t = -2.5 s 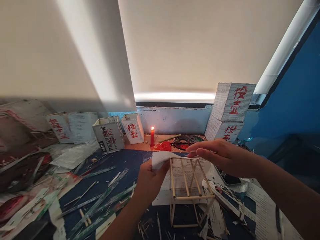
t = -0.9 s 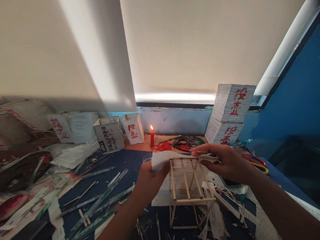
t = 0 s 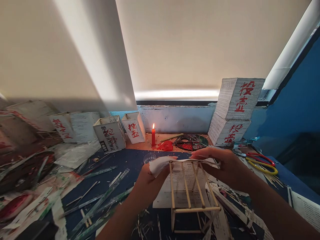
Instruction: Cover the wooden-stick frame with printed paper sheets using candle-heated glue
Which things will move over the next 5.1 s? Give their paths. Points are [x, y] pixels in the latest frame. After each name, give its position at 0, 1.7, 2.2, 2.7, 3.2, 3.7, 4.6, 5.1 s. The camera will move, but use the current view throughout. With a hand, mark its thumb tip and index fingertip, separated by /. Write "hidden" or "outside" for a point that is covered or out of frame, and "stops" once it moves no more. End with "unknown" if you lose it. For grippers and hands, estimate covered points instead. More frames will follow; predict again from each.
wooden-stick frame: [192, 197] [186, 187] [208, 212] [209, 186] [210, 160] [207, 174] [216, 202] [212, 200]
printed paper sheet: [181, 179] [181, 171] [201, 209] [209, 225] [206, 189] [187, 183] [191, 198] [189, 197]
left hand: [171, 166]/[176, 162] [168, 161]/[170, 152] [179, 167]/[181, 161] [166, 170]/[182, 179] [171, 146]/[185, 175] [183, 149]/[185, 161] [182, 190]/[189, 190] [188, 175]/[193, 185]

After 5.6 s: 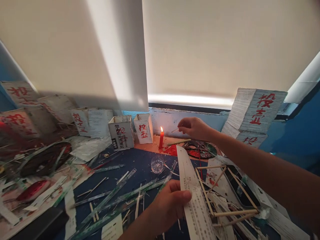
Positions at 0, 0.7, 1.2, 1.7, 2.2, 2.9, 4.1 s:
wooden-stick frame: [225, 199] [217, 183] [215, 182] [211, 179] [209, 178] [209, 176] [213, 182]
printed paper sheet: [194, 197] [189, 181] [187, 180] [184, 178] [183, 176] [183, 175] [184, 180]
short glue stick: hidden [165, 128] [165, 128] [166, 128] [165, 129] [166, 128] [172, 121]
left hand: [191, 195]/[201, 197] [182, 202]/[189, 192] [181, 203]/[188, 191] [181, 203]/[192, 188] [183, 196]/[198, 189] [183, 196]/[199, 186] [185, 201]/[197, 189]
right hand: [179, 129]/[178, 129] [166, 126]/[167, 126] [166, 126]/[168, 127] [167, 126]/[169, 127] [167, 127]/[169, 127] [167, 126]/[169, 128] [176, 120]/[176, 122]

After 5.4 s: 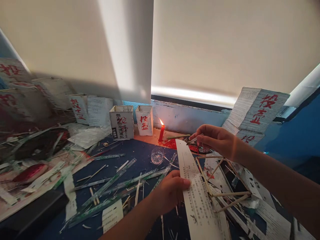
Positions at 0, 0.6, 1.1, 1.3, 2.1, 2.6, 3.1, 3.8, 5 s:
wooden-stick frame: [222, 187] [222, 187] [222, 187] [222, 186] [222, 187] [219, 190] [219, 192] [223, 186] [214, 171]
printed paper sheet: [196, 191] [196, 191] [197, 191] [197, 191] [197, 192] [199, 193] [198, 194] [199, 194] [189, 171]
short glue stick: [192, 141] [191, 145] [191, 146] [191, 146] [196, 147] [207, 174] [205, 178] [207, 126] [165, 124]
left hand: [189, 184]/[201, 180] [190, 185]/[199, 181] [191, 186]/[199, 182] [191, 186]/[198, 183] [192, 187]/[201, 183] [193, 186]/[200, 185] [193, 186]/[201, 188] [193, 188]/[204, 186] [192, 189]/[206, 177]
right hand: [197, 139]/[197, 139] [193, 147]/[184, 142] [193, 148]/[183, 145] [193, 147]/[183, 143] [198, 146]/[188, 143] [210, 179]/[197, 176] [210, 182]/[197, 183] [214, 120]/[212, 121] [166, 123]/[168, 124]

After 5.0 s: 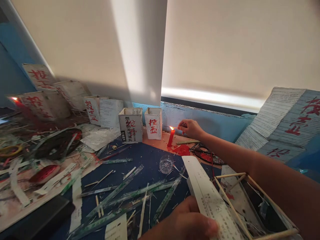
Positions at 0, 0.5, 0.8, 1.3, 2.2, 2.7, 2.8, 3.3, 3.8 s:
wooden-stick frame: [250, 208] [250, 207] [249, 206] [249, 207] [250, 208] [249, 207] [250, 207] [253, 211] [257, 219]
printed paper sheet: [210, 199] [210, 198] [209, 198] [209, 199] [209, 199] [209, 198] [210, 198] [210, 205] [221, 222]
short glue stick: [176, 129] [176, 129] [176, 128] [177, 128] [177, 128] [177, 128] [177, 128] [195, 129] [230, 145]
left hand: [218, 233]/[235, 213] [218, 233]/[236, 212] [219, 237]/[240, 218] [215, 232]/[232, 211] [219, 235]/[234, 214] [219, 237]/[237, 216] [217, 235]/[233, 213] [217, 236]/[231, 212] [216, 229]/[228, 216]
right hand: [177, 127]/[179, 129] [177, 127]/[179, 129] [177, 127]/[179, 129] [178, 128]/[180, 129] [179, 127]/[180, 129] [178, 127]/[180, 129] [178, 127]/[179, 129] [198, 128]/[200, 131] [238, 143]/[232, 142]

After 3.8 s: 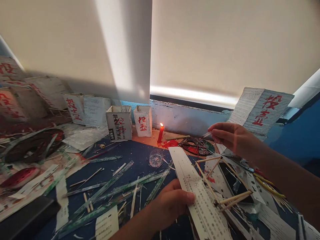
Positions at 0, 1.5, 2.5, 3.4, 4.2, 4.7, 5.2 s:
printed paper sheet: [197, 193] [200, 199] stops
short glue stick: [206, 135] [200, 161] [207, 175] [202, 168] [208, 177] [213, 185] [213, 186]
left hand: [192, 199]/[203, 189] [195, 199]/[208, 196] [196, 199]/[208, 198] [197, 199]/[208, 194] [196, 197]/[210, 195] [198, 198]/[210, 199] [199, 200]/[211, 202]
right hand: [212, 132]/[208, 132] [202, 156]/[200, 159] [206, 169]/[204, 172] [203, 163]/[203, 165] [206, 169]/[207, 172] [209, 176]/[211, 180] [208, 176]/[213, 180]

